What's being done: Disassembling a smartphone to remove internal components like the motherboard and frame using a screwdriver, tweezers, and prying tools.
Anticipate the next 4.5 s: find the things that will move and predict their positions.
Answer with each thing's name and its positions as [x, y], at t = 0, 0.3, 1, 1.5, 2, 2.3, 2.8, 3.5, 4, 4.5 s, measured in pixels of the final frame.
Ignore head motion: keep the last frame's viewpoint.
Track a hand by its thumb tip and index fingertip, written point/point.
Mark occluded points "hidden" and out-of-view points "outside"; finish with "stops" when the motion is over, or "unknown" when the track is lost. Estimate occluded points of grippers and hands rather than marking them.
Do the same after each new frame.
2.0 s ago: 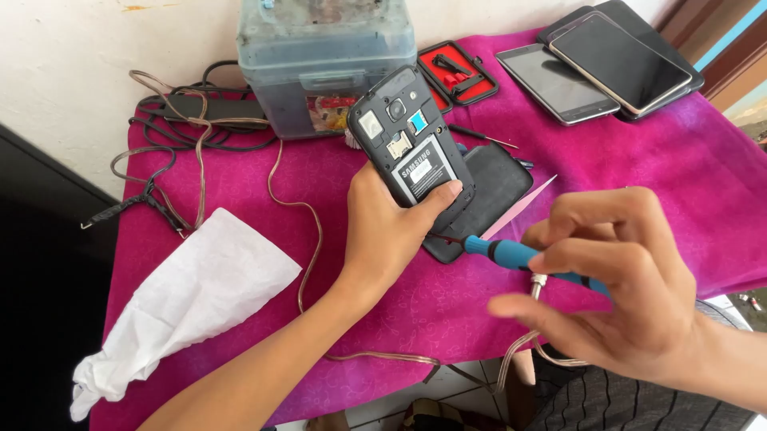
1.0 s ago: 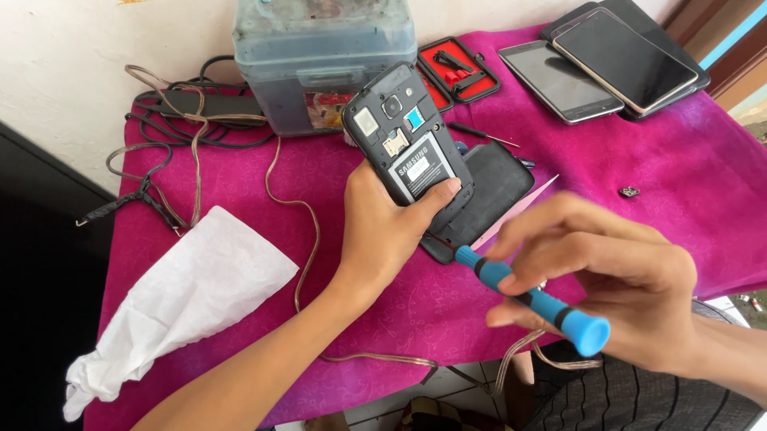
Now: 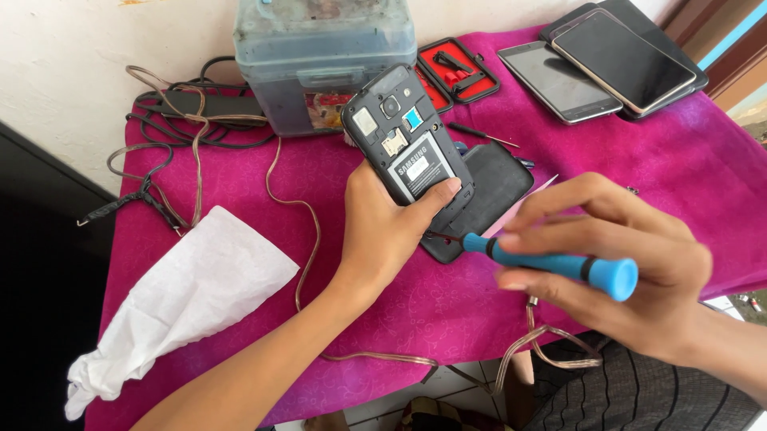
black Samsung smartphone with open back: [407, 147] [408, 148] [403, 150] [400, 149] [401, 149] [404, 150] [410, 151] [418, 153] [414, 162] [395, 164]
blue screwdriver: [539, 260] [560, 245] outside [763, 125] [755, 124] [757, 127] [742, 136] [736, 149] [649, 118] [478, 133]
Samsung battery: [422, 170] [422, 169] [421, 174] [417, 175] [418, 177] [419, 176] [424, 174] [430, 180] [417, 184] [395, 186]
left hand: [455, 180]/[431, 178] [454, 181]/[432, 175] [453, 183]/[437, 178] [453, 183]/[433, 176] [454, 183]/[434, 176] [456, 182]/[435, 178] [457, 186]/[436, 181] [462, 195]/[441, 180] [447, 189]/[454, 158] [341, 132]/[444, 153]
right hand: [504, 289]/[511, 240] [539, 252]/[521, 229] [724, 133]/outside [692, 147]/[705, 136] [669, 160]/[704, 138] [644, 183]/[711, 147] [633, 195]/[717, 145] [650, 169]/[689, 171] [607, 149]/[611, 152] [468, 140]/[479, 123]

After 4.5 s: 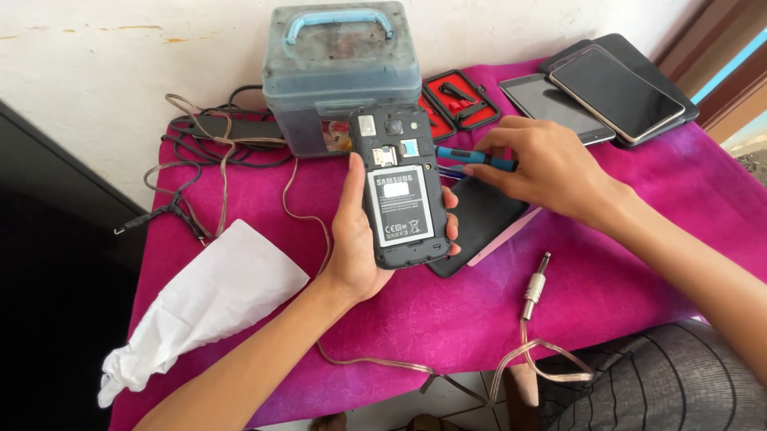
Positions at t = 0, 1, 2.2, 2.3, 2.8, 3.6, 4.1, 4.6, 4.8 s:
black Samsung smartphone with open back: [400, 186] [414, 196] [414, 197] [414, 199] [419, 198] [456, 230] [445, 227] [452, 230] [452, 232]
blue screwdriver: [477, 158] [489, 141] stops
pink tweezers: [503, 237] [501, 241] [539, 223] [566, 195] [571, 200] [559, 174] [548, 164] [540, 172] [531, 182]
Samsung battery: [400, 205] [410, 213] [413, 211] [413, 209] [419, 211] [428, 236] [435, 252] [439, 255] [439, 259]
left hand: [353, 156]/[444, 176] [372, 160]/[452, 180] [372, 162]/[445, 178] [372, 161]/[446, 176] [378, 160]/[455, 188] [463, 221]/[486, 193] [434, 189]/[495, 224] [452, 204]/[491, 214] [458, 207]/[492, 216]
right hand: [470, 164]/[480, 148] [525, 240]/[515, 225] [535, 232]/[539, 224] [532, 231]/[541, 215] [539, 215]/[517, 229] [504, 204]/[511, 167] [494, 207]/[504, 174] [491, 220]/[505, 175] [491, 221]/[510, 178]

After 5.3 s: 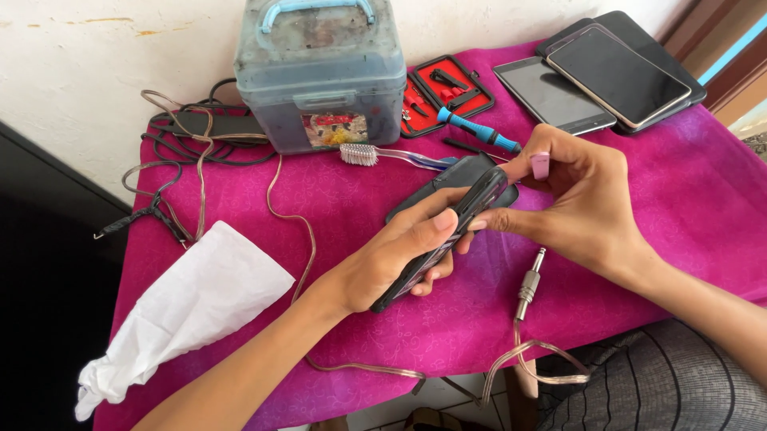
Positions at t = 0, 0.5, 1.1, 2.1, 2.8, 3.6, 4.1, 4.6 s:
pink tweezers: [539, 166] [530, 168] [548, 262] [512, 266] [538, 271] [525, 277] [516, 274] [508, 269]
left hand: [450, 218]/[486, 206] [440, 201]/[484, 186] [458, 217]/[482, 187] [465, 232]/[482, 187] [471, 242]/[484, 186] [471, 241]/[480, 179] [468, 240]/[482, 181] [466, 234]/[480, 181]
right hand: [479, 222]/[530, 183] [478, 228]/[504, 163] [488, 225]/[509, 203] [480, 227]/[487, 198] [491, 222]/[495, 205] [489, 226]/[496, 216] [485, 224]/[496, 206] [478, 230]/[496, 200]

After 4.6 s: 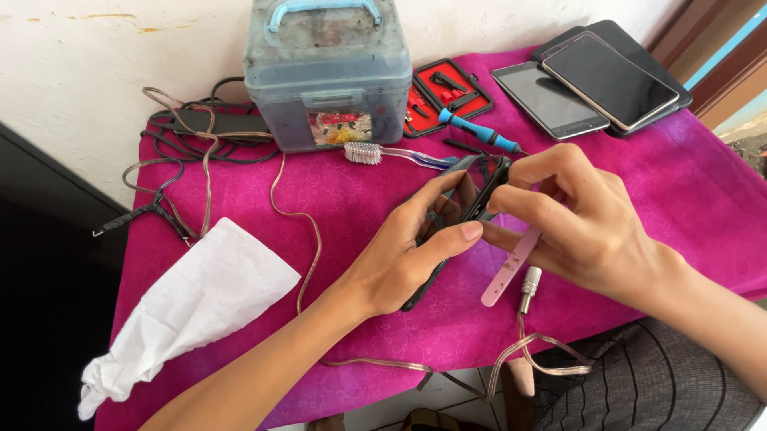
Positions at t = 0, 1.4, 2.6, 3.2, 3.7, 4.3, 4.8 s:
black Samsung smartphone with open back: [459, 227] [435, 206] [409, 207] [401, 208] stops
pink tweezers: [513, 261] [515, 250] [515, 302] [509, 325] [509, 331] [534, 338] [508, 345]
Samsung battery: hidden [434, 231] [410, 223] [404, 222] [402, 221] [407, 220] [412, 217]
left hand: [475, 227]/[484, 176] [429, 186]/[472, 182] [364, 159]/[455, 195] [353, 159]/[435, 184] [347, 156]/[430, 183] [359, 152]/[436, 190] [346, 155]/[432, 182]
right hand: [484, 224]/[501, 194] [479, 227]/[475, 181] [456, 280]/[469, 284] [446, 284]/[465, 287] [444, 287]/[461, 288] [459, 283]/[454, 273] [468, 272]/[449, 265]

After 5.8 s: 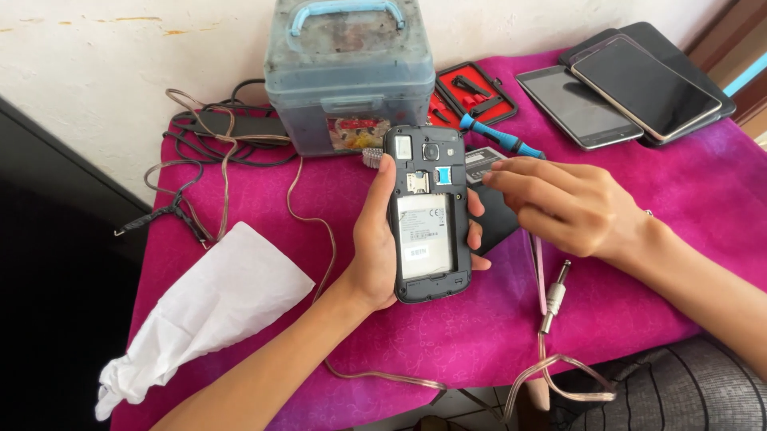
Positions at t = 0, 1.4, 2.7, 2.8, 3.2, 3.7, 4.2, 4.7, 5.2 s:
black Samsung smartphone with open back: [428, 213] [429, 212] [442, 205] [443, 205] [446, 203] [455, 204] [465, 199] [465, 204] [469, 205]
pink tweezers: [538, 269] [625, 92] [486, 213] [489, 215] [552, 213] [568, 197] [575, 165] [575, 202] [586, 184]
left hand: [386, 160]/[477, 199] [385, 159]/[474, 197] [435, 193]/[407, 120] [438, 195]/[403, 120] [485, 233]/[398, 126] [495, 235]/[400, 127] [503, 239]/[408, 125] [506, 241]/[412, 128] [509, 245]/[419, 128]
right hand: [514, 203]/[536, 214] [583, 114]/[594, 173] [468, 267]/[478, 244] [470, 267]/[483, 249] [485, 262]/[554, 254] [507, 260]/[574, 244] [497, 219]/[572, 216] [499, 228]/[572, 237] [504, 228]/[581, 225]

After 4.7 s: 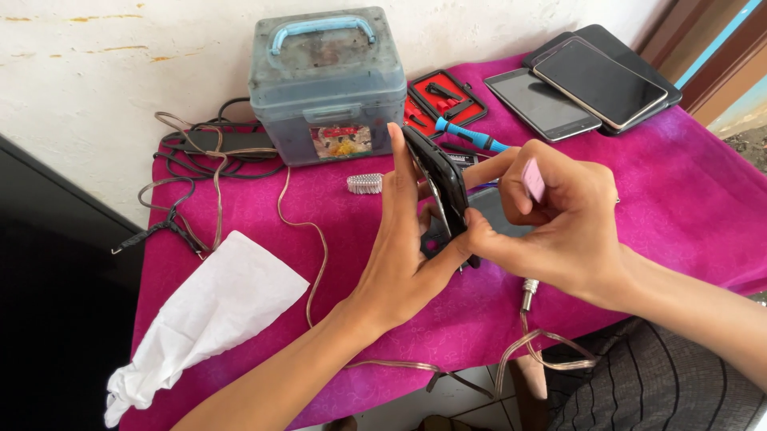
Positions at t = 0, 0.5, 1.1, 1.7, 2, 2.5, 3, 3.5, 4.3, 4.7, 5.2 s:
black Samsung smartphone with open back: [440, 194] [443, 194] [447, 193] [447, 194] [449, 193] [443, 194] [422, 212] [418, 214] [420, 202] [414, 199] [409, 202]
pink tweezers: [533, 183] [542, 166] [551, 168] [563, 141] [564, 136] [560, 132] [511, 231] [499, 253] [588, 197] [546, 242] [513, 285]
left hand: [479, 224]/[387, 130] [482, 228]/[394, 129] [487, 234]/[402, 134] [488, 230]/[401, 129] [486, 231]/[403, 129] [485, 229]/[390, 126] [467, 238]/[408, 170] [467, 239]/[403, 180] [460, 237]/[392, 173] [462, 230]/[388, 173] [456, 226]/[379, 178]
right hand: [472, 213]/[533, 214] [477, 213]/[540, 203] [489, 215]/[546, 209] [492, 208]/[549, 194] [494, 208]/[550, 192] [481, 207]/[546, 192] [466, 233]/[480, 224] [455, 235]/[436, 203] [541, 204]/[509, 194] [507, 251]/[483, 230] [481, 274]/[470, 257]

